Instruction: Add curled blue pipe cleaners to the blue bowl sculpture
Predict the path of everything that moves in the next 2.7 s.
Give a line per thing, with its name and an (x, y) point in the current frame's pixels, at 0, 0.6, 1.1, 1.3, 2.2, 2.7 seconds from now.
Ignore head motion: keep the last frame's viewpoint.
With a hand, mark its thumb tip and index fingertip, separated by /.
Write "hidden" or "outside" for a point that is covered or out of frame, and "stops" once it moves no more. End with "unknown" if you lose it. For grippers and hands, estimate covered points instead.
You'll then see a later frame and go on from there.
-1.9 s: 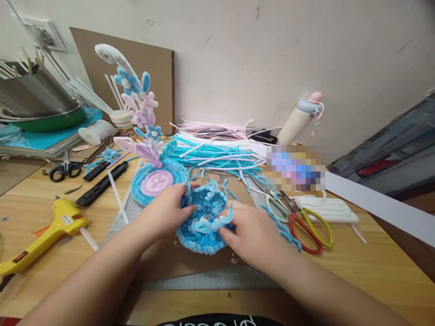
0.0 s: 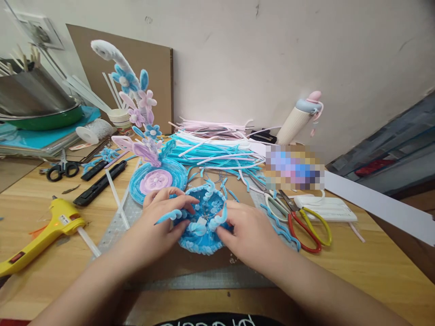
left hand: (184, 219)/(198, 205) (188, 235)/(189, 229) (194, 232)/(196, 230) (192, 224)/(191, 230) (187, 221)/(184, 211) (197, 273)/(204, 244)

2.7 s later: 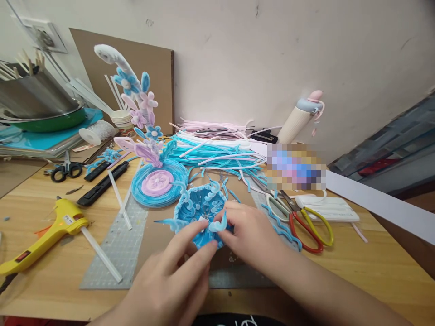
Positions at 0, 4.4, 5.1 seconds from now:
left hand: (198, 272)/(205, 243) (174, 233)/(187, 233) (186, 205)/(183, 199)

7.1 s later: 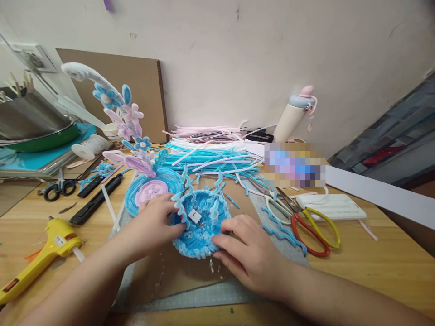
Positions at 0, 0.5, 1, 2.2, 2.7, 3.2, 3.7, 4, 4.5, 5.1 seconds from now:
left hand: (185, 224)/(185, 223) (187, 222)/(187, 223) (187, 223)/(187, 224) (188, 219)/(188, 220) (189, 217)/(187, 219) (189, 221)/(189, 222) stops

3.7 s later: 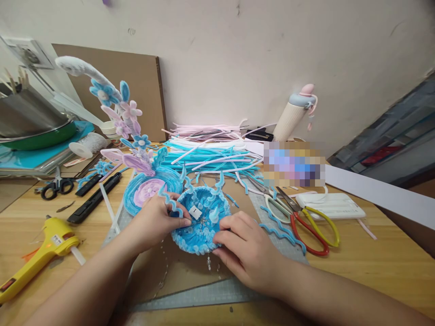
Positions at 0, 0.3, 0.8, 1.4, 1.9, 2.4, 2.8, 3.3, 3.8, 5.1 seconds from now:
blue pipe cleaner bowl sculpture: (199, 221) (199, 221) (200, 220) (200, 219) (198, 216) (196, 217) (196, 216) (199, 215) (198, 216) (184, 217)
left hand: (189, 220)/(190, 220) (187, 220)/(188, 221) (185, 217)/(187, 219) (186, 220)/(187, 219) (178, 215)/(175, 212) (182, 212)/(185, 214) (181, 211)/(188, 213) (178, 214)/(183, 213) (178, 213)/(183, 215) unknown
right hand: (218, 249)/(215, 245) (218, 249)/(216, 245) (218, 246)/(218, 245) (219, 243)/(216, 242) (222, 242)/(212, 231) (219, 248)/(200, 229) (190, 233)/(173, 209) (185, 248)/(176, 215) (188, 254)/(173, 215) (194, 249)/(173, 196)

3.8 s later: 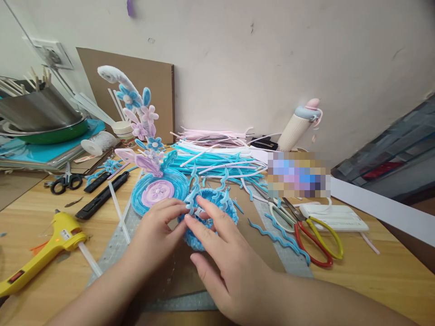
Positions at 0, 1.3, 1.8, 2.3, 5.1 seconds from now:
blue pipe cleaner bowl sculpture: (209, 218) (197, 218) (195, 220) (196, 217) (199, 219)
yellow hot glue gun: (52, 247) hidden (122, 248) (157, 224) hidden
right hand: (200, 255)/(186, 216) (207, 250)/(187, 197) (208, 250)/(190, 197) (212, 248)/(192, 199) (212, 250)/(194, 198)

